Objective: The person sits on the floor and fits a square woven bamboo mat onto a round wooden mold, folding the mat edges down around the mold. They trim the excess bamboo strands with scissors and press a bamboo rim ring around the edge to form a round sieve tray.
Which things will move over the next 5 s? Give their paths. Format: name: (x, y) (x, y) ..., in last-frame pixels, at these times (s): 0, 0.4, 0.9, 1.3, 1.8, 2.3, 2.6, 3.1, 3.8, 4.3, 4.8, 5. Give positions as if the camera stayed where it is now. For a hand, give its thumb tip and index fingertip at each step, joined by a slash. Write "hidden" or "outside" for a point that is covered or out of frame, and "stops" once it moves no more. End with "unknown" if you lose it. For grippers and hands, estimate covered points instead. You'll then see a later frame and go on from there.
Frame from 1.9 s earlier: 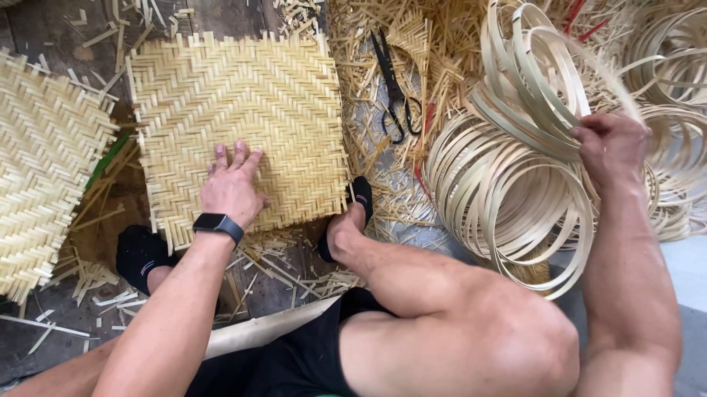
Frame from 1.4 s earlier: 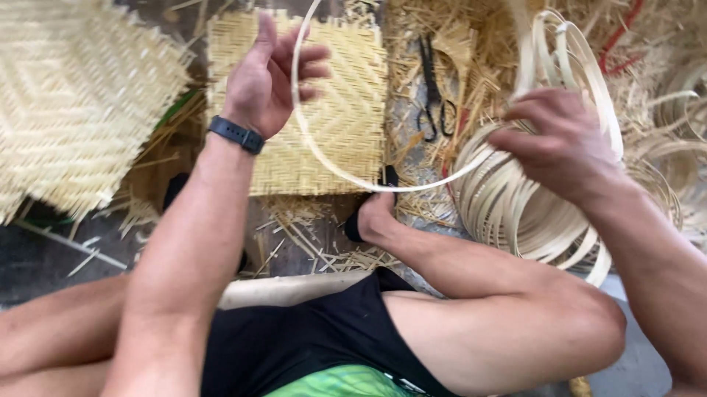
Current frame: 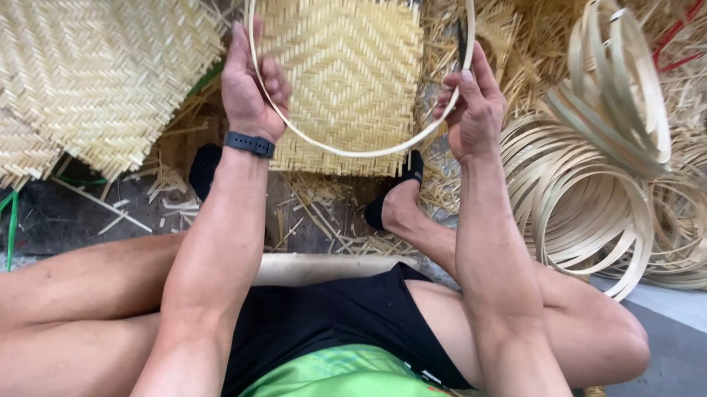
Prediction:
square woven bamboo mat: (337, 83) (337, 83) (337, 83) (337, 83) (337, 83) (345, 58) (331, 60) (331, 91) (331, 101) (335, 65) (319, 111) (343, 54)
bamboo rim ring: (360, 50) (331, 89) (330, 92) (333, 91) (333, 89) (345, 79) (330, 82) (329, 106) (330, 109) (334, 71) (319, 115) (344, 45)
left hand: (231, 26)/(256, 28) (251, 83)/(246, 81) (253, 87)/(245, 78) (256, 87)/(249, 85) (257, 88)/(248, 88) unknown
right hand: (466, 71)/(476, 41) (405, 96)/(409, 68) (407, 95)/(411, 86) (406, 92)/(410, 87) (407, 98)/(409, 91) (303, 149)/(298, 113) (335, 80)/(332, 63) (380, 33)/(380, 53) (392, 55)/(385, 76) (520, 28)/(521, 46) (409, 103)/(385, 105) (462, 70)/(433, 68)

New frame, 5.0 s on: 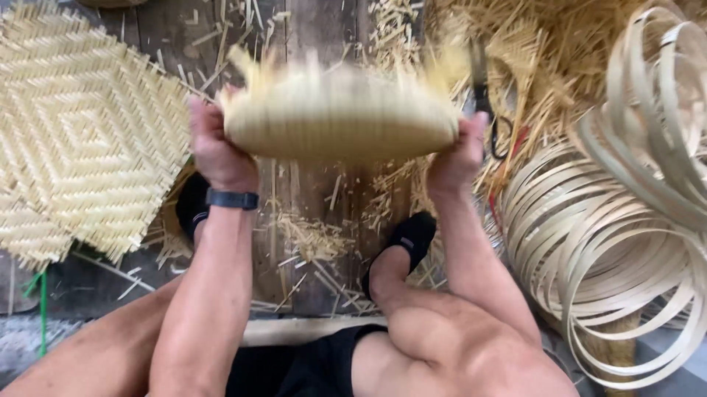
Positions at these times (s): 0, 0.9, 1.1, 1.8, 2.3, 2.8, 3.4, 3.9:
square woven bamboo mat: (340, 116) (351, 145) (348, 156) (333, 144) stops
bamboo rim ring: (340, 108) (351, 148) (347, 160) (328, 145) stops
round wooden mold: hidden (353, 145) (348, 159) (328, 145) stops
black scissors: (483, 101) (483, 101) (483, 101) (470, 145) (415, 154) (436, 142) (436, 132) (439, 156)
left hand: (190, 97)/(237, 80) (329, 164)/(310, 120) (321, 167)/(310, 122) (375, 180)/(360, 127) (374, 179)/(371, 132) (368, 179)/(368, 131) stops
right hand: (475, 119)/(446, 109) (363, 156)/(379, 116) (406, 137)/(410, 119) (449, 178)/(469, 185) (413, 191)/(430, 189) (506, 129)/(526, 129) (460, 166)/(472, 135) (451, 181)/(437, 186)

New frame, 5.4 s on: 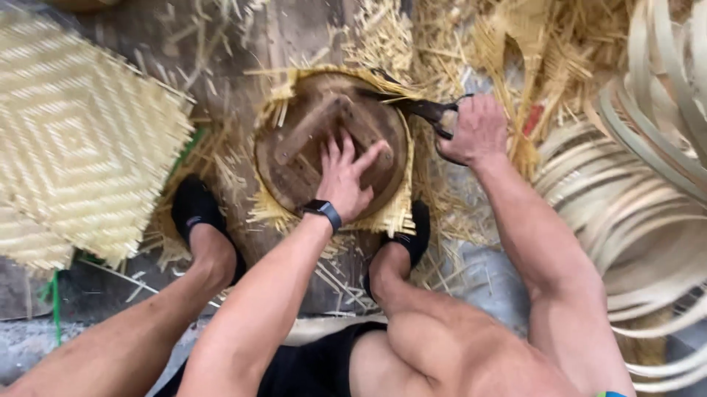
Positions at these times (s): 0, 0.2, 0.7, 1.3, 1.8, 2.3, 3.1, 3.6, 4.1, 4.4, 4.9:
black scissors: (422, 108) (408, 99) (400, 97) (432, 106) (428, 110) (408, 100) (427, 116) (422, 120) (415, 113) (414, 105) (420, 111)
left hand: (369, 186)/(384, 137) (360, 190)/(379, 144) (377, 171)/(342, 128) (360, 206)/(357, 153) (350, 210)/(355, 163) (373, 170)/(329, 115) (356, 208)/(369, 147) (380, 167)/(331, 135) (369, 196)/(345, 140) (360, 203)/(349, 143) (337, 209)/(354, 158)
right hand: (437, 121)/(462, 116) (440, 104)/(458, 114) (438, 108)/(449, 109) (465, 115)/(477, 125) (468, 116)/(479, 129) (442, 102)/(456, 117) (452, 123)/(472, 133) (439, 130)/(469, 129) (443, 123)/(465, 126) (454, 104)/(461, 117) (450, 111)/(463, 120)

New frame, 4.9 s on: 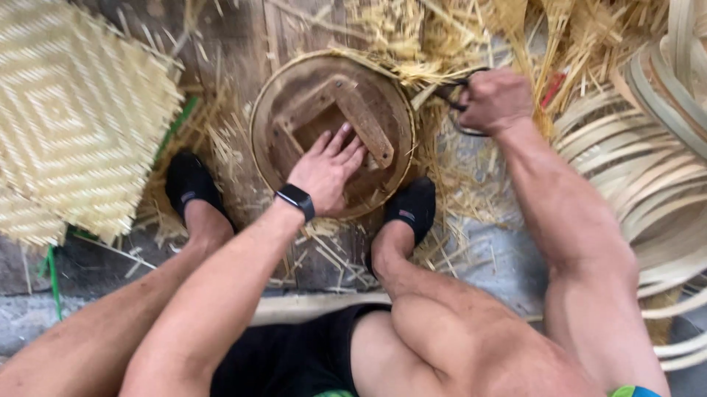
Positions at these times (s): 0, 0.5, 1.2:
black scissors: (433, 88) (429, 78) (428, 63)
left hand: (343, 192)/(362, 138) (325, 194)/(356, 157) (318, 192)/(352, 176)

